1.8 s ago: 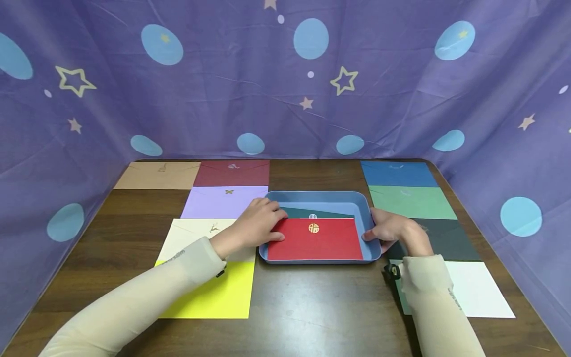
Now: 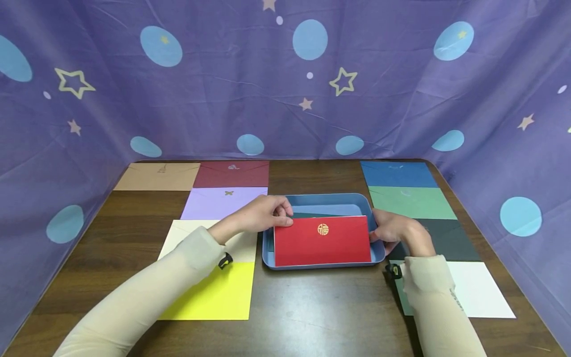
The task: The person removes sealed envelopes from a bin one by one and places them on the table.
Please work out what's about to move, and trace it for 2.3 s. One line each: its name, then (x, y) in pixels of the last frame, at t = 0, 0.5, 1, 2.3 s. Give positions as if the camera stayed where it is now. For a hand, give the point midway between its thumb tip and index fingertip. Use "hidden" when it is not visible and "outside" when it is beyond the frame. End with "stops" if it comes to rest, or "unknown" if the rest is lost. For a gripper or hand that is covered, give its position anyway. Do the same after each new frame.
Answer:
red envelope with gold emblem: (322, 241) (320, 240) (316, 235) (271, 215)
left hand: (284, 221) (283, 221) (280, 213) (227, 189)

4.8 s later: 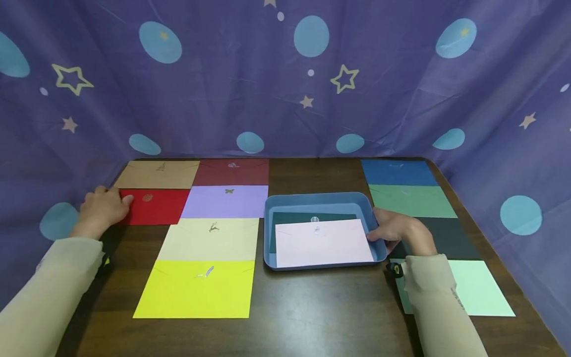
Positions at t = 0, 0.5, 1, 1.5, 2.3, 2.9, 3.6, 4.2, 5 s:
left hand: (116, 197) (121, 196) (124, 198) (124, 196) (263, 218) (285, 225) (294, 231) stops

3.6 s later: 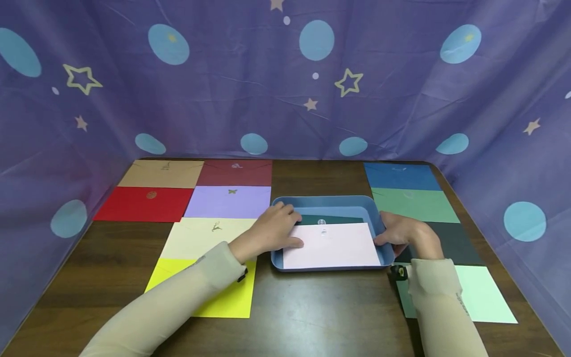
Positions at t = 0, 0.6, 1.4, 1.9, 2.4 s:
pale pink envelope: (330, 246) (331, 246) (334, 246) (302, 215) (215, 201)
left hand: (295, 232) (297, 234) (296, 235) (258, 203) (172, 182)

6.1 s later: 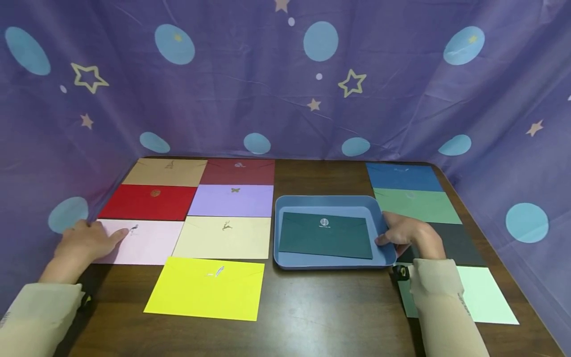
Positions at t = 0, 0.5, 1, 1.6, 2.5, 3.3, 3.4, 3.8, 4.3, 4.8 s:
left hand: (102, 234) (111, 225) (188, 203) (268, 209) (295, 222) (300, 222) (300, 222) (301, 224) (300, 227) (303, 228)

